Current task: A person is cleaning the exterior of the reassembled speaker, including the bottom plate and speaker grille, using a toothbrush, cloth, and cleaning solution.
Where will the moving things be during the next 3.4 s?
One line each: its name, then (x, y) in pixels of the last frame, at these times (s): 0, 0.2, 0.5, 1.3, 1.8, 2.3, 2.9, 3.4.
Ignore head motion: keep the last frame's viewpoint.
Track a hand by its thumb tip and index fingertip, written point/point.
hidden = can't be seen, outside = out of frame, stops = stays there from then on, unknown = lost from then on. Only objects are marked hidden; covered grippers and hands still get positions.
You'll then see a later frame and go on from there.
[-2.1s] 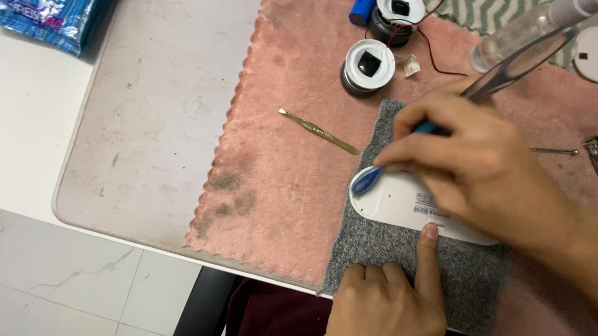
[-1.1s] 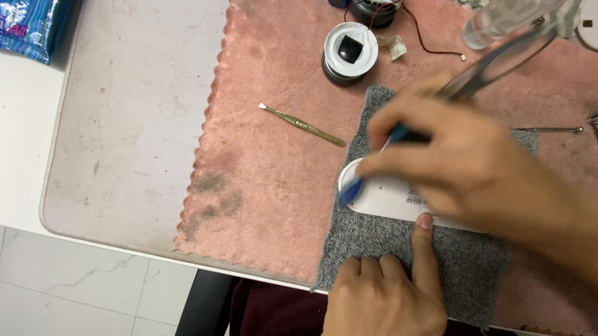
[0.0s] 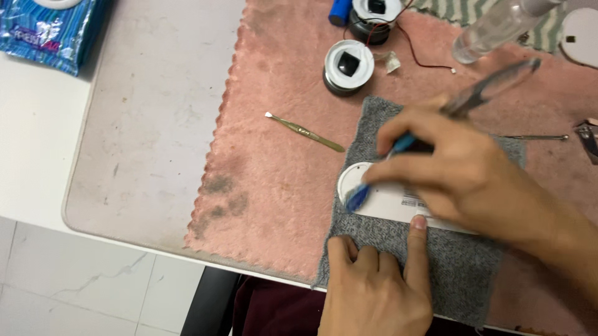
blue and gray toothbrush: (432, 123) (429, 131) (458, 106) (426, 123) (561, 137) outside outside outside
white oval speaker bottom plate: (411, 200) (403, 202) (414, 198) (403, 200) (409, 195) (411, 193) (405, 193) (433, 206)
left hand: (402, 253)/(418, 218) (404, 253)/(418, 218) (402, 253)/(418, 218) (398, 250)/(418, 217) (419, 265)/(412, 215) (403, 235)/(380, 224) (413, 235)/(464, 165) (474, 245)/(480, 239)
right hand: (387, 176)/(370, 179) (379, 189)/(368, 189) (399, 160)/(385, 154) (379, 180)/(362, 177) (468, 149)/(460, 145) outside outside outside

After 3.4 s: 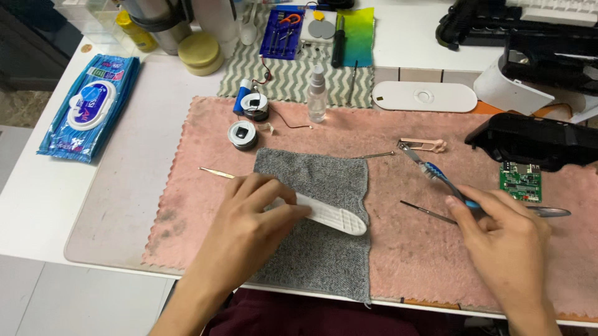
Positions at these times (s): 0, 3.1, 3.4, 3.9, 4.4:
blue and gray toothbrush: (488, 207) (382, 165) (382, 165) (382, 165) (474, 198)
white oval speaker bottom plate: (310, 209) (299, 209) (299, 209) (297, 210) (303, 205)
clear spray bottle: (317, 95) (331, 69) (320, 92) stops
left hand: (304, 215)/(307, 210) (296, 294)/(311, 297) (283, 280)/(289, 272) (282, 234)/(288, 184) (279, 230)/(303, 174)
right hand: (452, 201)/(459, 187) (313, 60)/(314, 42) (308, 88)/(312, 63) (441, 168)/(440, 159) (463, 192)/(474, 182)

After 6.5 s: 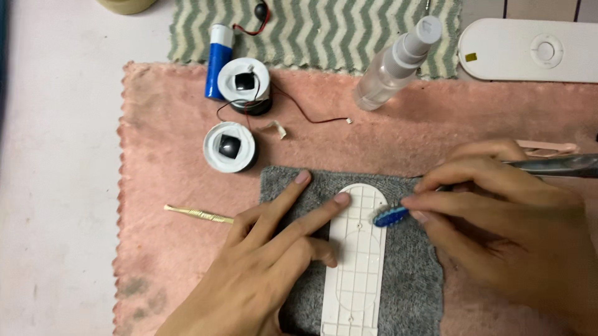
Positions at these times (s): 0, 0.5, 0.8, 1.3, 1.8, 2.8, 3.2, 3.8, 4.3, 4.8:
blue and gray toothbrush: (486, 177) (471, 174) (468, 178) (452, 176) (421, 190) (382, 283) (378, 290) (388, 328) (421, 319) (429, 314)
left hand: (335, 314)/(323, 272) (315, 273)/(326, 264) (311, 267)/(314, 270) (333, 311)/(319, 273) outside/(329, 256) outside/(326, 215) outside/(326, 215) outside/(331, 221) outside/(333, 223) outside/(335, 223)
right hand: (413, 209)/(407, 200) (403, 218)/(396, 207) (402, 224)/(392, 207) (386, 208)/(381, 198) (365, 213)/(363, 211) (348, 287)/(341, 282) (354, 308)/(344, 308) (352, 331)/(342, 328) outside (376, 333)/(361, 335)

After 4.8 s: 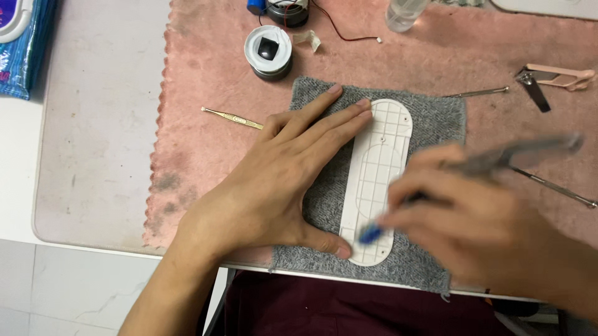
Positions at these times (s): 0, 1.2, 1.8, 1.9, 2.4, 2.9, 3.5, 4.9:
blue and gray toothbrush: (458, 174) (493, 133) (448, 152) (495, 87) (469, 105) (470, 78) (474, 70) (502, 79)
left hand: (351, 267)/(369, 116) (349, 265)/(367, 114) (350, 265)/(367, 113) (349, 264)/(368, 113) (347, 269)/(346, 77) (349, 267)/(342, 72) (349, 268)/(340, 70) (351, 270)/(351, 77)
right hand: (396, 234)/(383, 230) (423, 193)/(409, 187) (402, 185)/(388, 193) (411, 154)/(405, 149) (407, 146)/(396, 142) (408, 119)/(399, 114) (402, 116)/(399, 102) (430, 121)/(425, 117)

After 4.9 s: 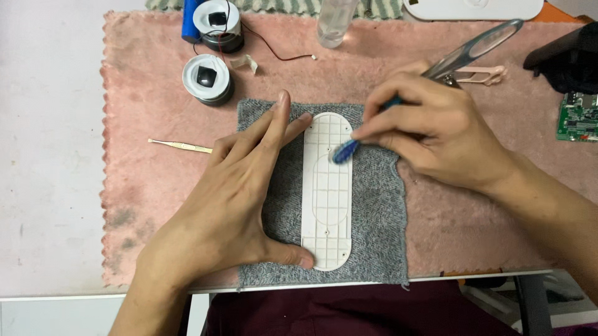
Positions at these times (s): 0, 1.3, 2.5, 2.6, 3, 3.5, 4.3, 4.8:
blue and gray toothbrush: (420, 84) (403, 59) (399, 87) (393, 77) (371, 118) (375, 130) (386, 160) (413, 90)
white oval speaker bottom plate: (327, 191) (323, 195) (319, 195) (319, 196) (317, 198) (316, 196) (323, 191) (325, 193)
right hand: (368, 126)/(362, 124) (347, 110)/(339, 109) (353, 139)/(343, 139) (352, 132)/(339, 131) (335, 174)/(323, 174) (334, 190)/(318, 195) (348, 206)/(337, 219) (368, 153)/(349, 169)

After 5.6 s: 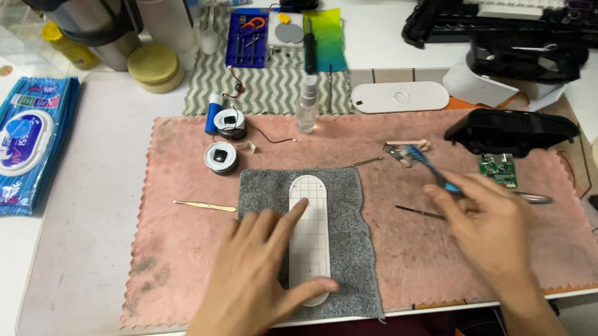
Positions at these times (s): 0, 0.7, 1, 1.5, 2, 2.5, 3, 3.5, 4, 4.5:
blue and gray toothbrush: (472, 194) (452, 196) (436, 202) (415, 206) (400, 181) (379, 185) (384, 248) (410, 210) (410, 283) (440, 242)
white oval speaker bottom plate: (309, 240) (310, 246) (310, 230) (302, 230) (309, 239) (297, 235) (292, 235) (249, 235) (283, 242) (283, 242)
gray cloth: (336, 243) (336, 243) (336, 243) (336, 243) (336, 243) (303, 261) (300, 260) (314, 245) (292, 229) (292, 229)
left hand: (339, 288)/(305, 201) (323, 304)/(289, 207) (294, 292)/(272, 204) (288, 279)/(260, 184) (267, 272)/(266, 172) (257, 270)/(254, 172) (255, 270)/(258, 179) (324, 267)/(321, 252) (370, 249)/(375, 262) (384, 277)/(386, 259)
right hand: (429, 191)/(436, 169) (424, 198)/(422, 183) (418, 207)/(406, 194) (402, 217)/(397, 196) (384, 187)/(375, 181) (354, 189)/(357, 186) (358, 261)/(393, 261) (403, 216)/(376, 185) (396, 272)/(397, 257) (403, 236)/(408, 218)

